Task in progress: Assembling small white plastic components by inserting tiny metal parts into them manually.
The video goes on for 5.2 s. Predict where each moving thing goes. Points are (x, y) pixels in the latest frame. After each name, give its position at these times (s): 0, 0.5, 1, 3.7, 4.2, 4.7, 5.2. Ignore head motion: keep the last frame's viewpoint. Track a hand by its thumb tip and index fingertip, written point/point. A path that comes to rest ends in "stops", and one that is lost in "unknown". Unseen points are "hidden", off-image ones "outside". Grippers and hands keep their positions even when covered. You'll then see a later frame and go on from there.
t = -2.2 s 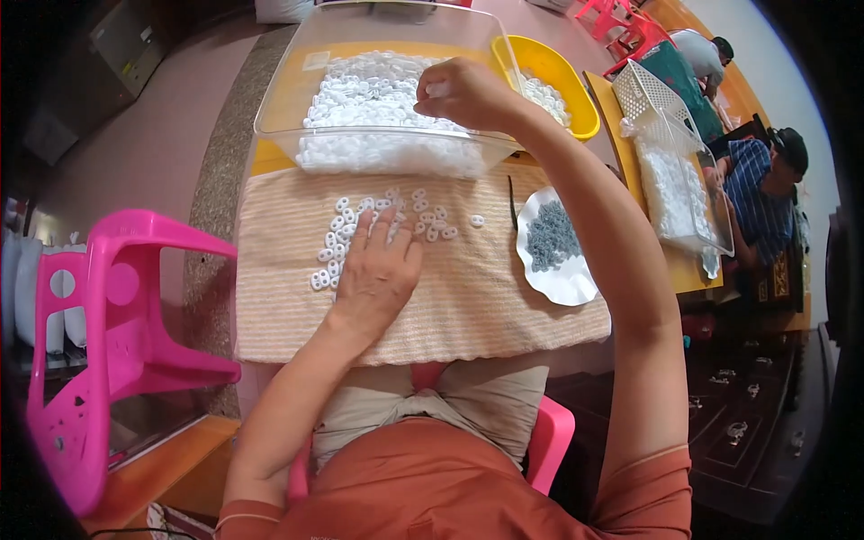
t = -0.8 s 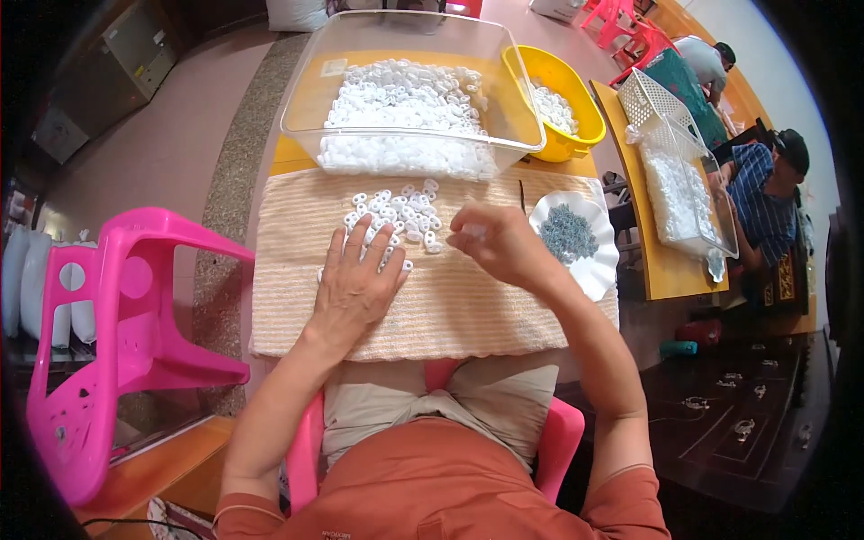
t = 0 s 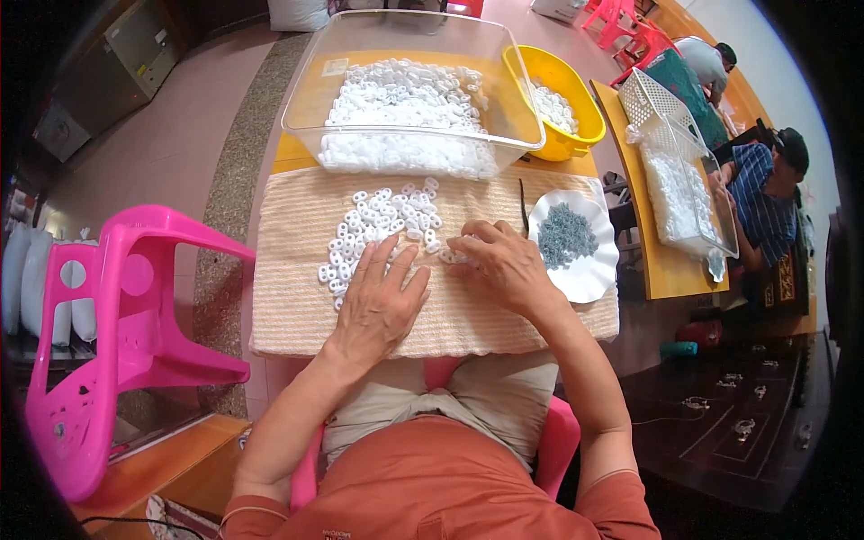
left hand: (423, 292)/(423, 268) (434, 307)/(431, 279) (446, 316)/(445, 285) (454, 311)/(460, 287) (449, 316)/(459, 292) (461, 317)/(468, 291) (466, 311)/(465, 304)
right hand: (466, 268)/(457, 243) (479, 283)/(470, 259) (494, 277)/(486, 262) (699, 511)/(707, 500) (502, 260)/(504, 257) (492, 273)/(495, 266) (471, 303)/(469, 306)

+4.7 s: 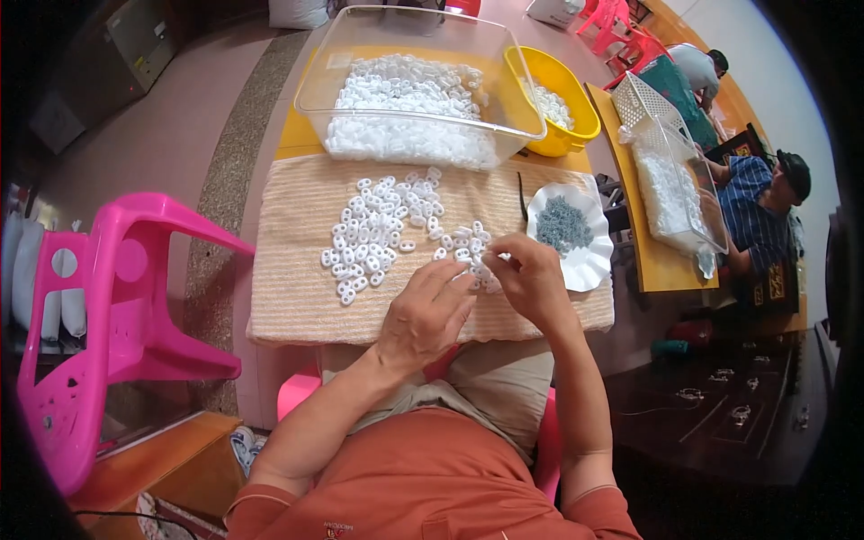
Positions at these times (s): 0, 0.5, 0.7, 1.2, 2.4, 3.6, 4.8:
small white oval plastic piece: (466, 273) (467, 283) (468, 288) (469, 289) (465, 292) stops
left hand: (463, 302)/(470, 276) (469, 296)/(468, 290) (470, 296)/(466, 290) (468, 297)/(470, 287) (462, 296)/(462, 290) stops
right hand: (493, 260)/(496, 253) (475, 287)/(472, 290) (474, 291)/(473, 296) (477, 289)/(472, 290) (568, 260)/(571, 252) stops

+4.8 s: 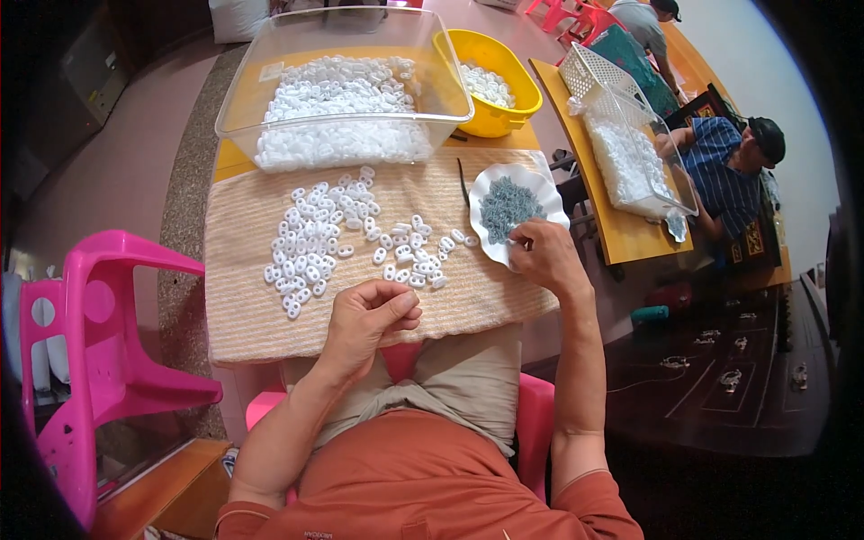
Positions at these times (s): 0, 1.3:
small white oval plastic piece: (413, 294) (437, 297)
tiny grey metal part: (512, 242) (444, 298)
left hand: (408, 297)/(410, 294) (427, 307)/(435, 298)
right hand: (521, 246)/(519, 236) (452, 303)/(449, 295)

